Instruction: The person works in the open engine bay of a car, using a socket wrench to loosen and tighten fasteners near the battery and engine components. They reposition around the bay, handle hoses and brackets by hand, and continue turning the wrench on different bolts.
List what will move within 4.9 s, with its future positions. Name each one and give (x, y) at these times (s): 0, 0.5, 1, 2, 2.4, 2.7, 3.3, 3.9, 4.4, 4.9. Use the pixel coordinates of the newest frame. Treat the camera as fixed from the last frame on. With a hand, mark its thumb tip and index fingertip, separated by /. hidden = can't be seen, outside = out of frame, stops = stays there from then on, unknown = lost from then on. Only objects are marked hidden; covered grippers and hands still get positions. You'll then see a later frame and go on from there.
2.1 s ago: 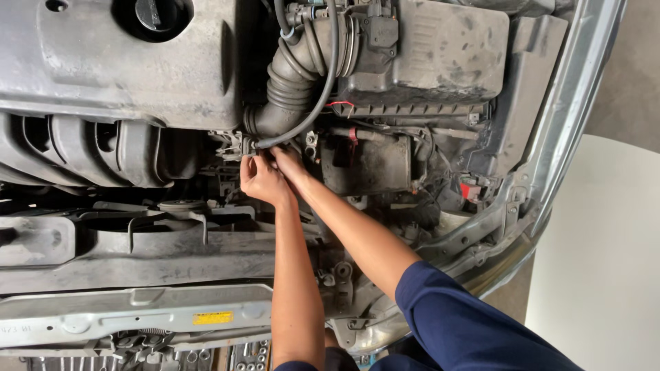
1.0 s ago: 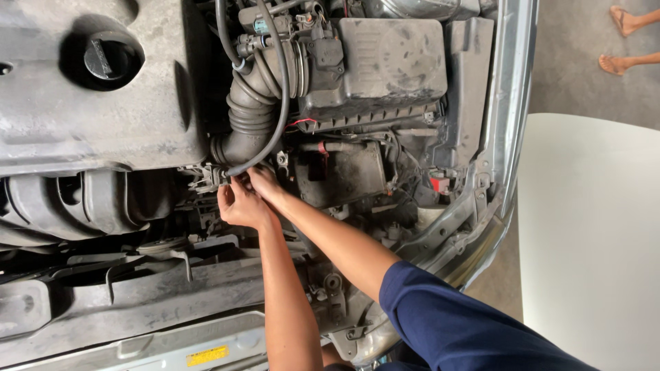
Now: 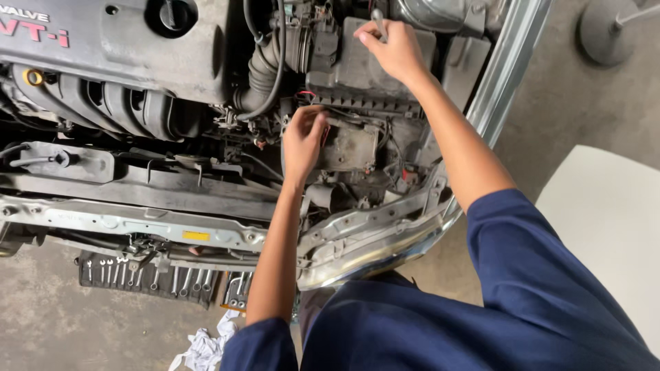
metal socket wrench: (379, 25) (296, 107) (319, 167) (311, 184) (312, 128) (319, 34) (321, 40) (321, 45) stops
left hand: (321, 115)/(323, 112) (284, 113)/(297, 111) (322, 172)/(330, 171) (309, 182)/(316, 180) (322, 112)/(316, 112) (332, 32)/(301, 16) (331, 30)/(308, 16) (328, 34)/(306, 22) (327, 36)/(303, 23) (326, 37)/(302, 26)
right hand: (360, 31)/(359, 26) (326, 85)/(328, 82) outside (309, 18)/(303, 13) (315, 15)/(311, 10) (306, 15)/(302, 14) (306, 6)/(318, 13) (317, 26)/(311, 11) (323, 24)/(310, 18) (322, 22)/(315, 14)

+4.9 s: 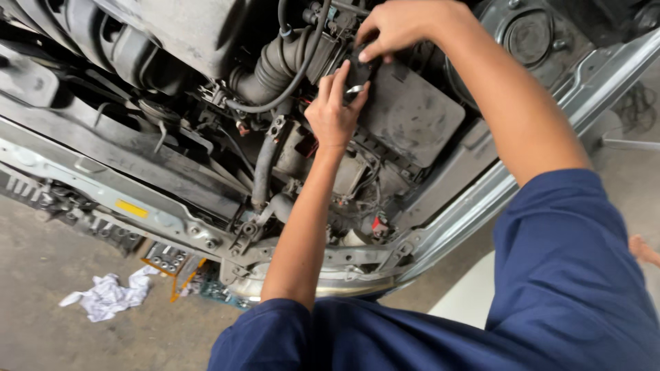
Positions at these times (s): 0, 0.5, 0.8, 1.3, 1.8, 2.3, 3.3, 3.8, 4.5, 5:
right hand: (366, 60)/(363, 45) (363, 53)/(354, 44) (371, 46)/(362, 43) (376, 45)/(367, 41) (380, 37)/(367, 42) (373, 43)/(368, 39) (345, 74)/(358, 61) (375, 105)/(374, 107) (379, 102)/(369, 79) (367, 88)/(339, 55)

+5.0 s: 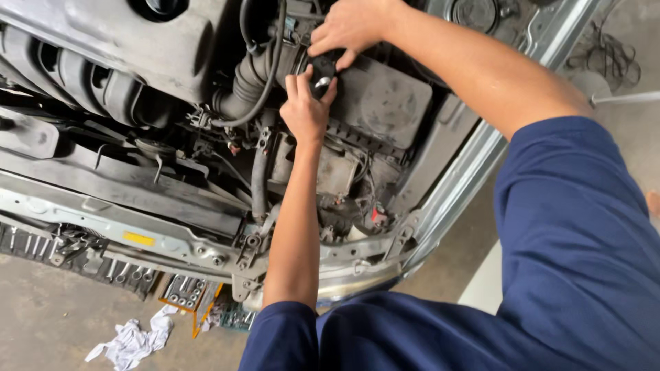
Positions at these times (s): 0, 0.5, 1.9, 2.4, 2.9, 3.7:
right hand: (336, 75)/(306, 51) (343, 71)/(312, 54) (334, 57)/(327, 48) (319, 43)/(325, 48) (331, 59)/(323, 48) (329, 53)/(322, 49)

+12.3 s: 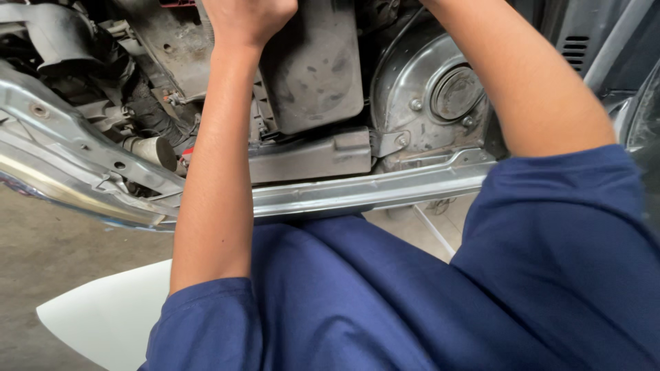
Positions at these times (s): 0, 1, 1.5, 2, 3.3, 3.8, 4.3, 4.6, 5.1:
metal socket wrench: hidden hidden hidden (188, 44) outside outside outside outside outside

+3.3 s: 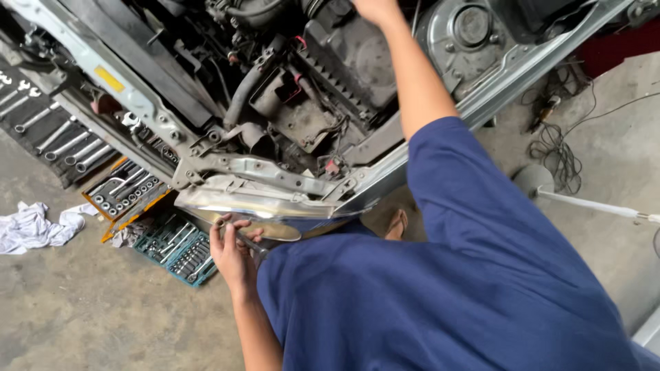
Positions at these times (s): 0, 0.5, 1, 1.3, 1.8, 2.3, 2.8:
metal socket wrench: (245, 239) (243, 213) (237, 141) (288, 85) outside (371, 3) (395, 29)
left hand: (229, 225)/(227, 214) (226, 196)/(227, 187) (232, 121)/(234, 111) (290, 69)/(287, 59) (315, 56)/(318, 47) outside (343, 8)/(344, 1)

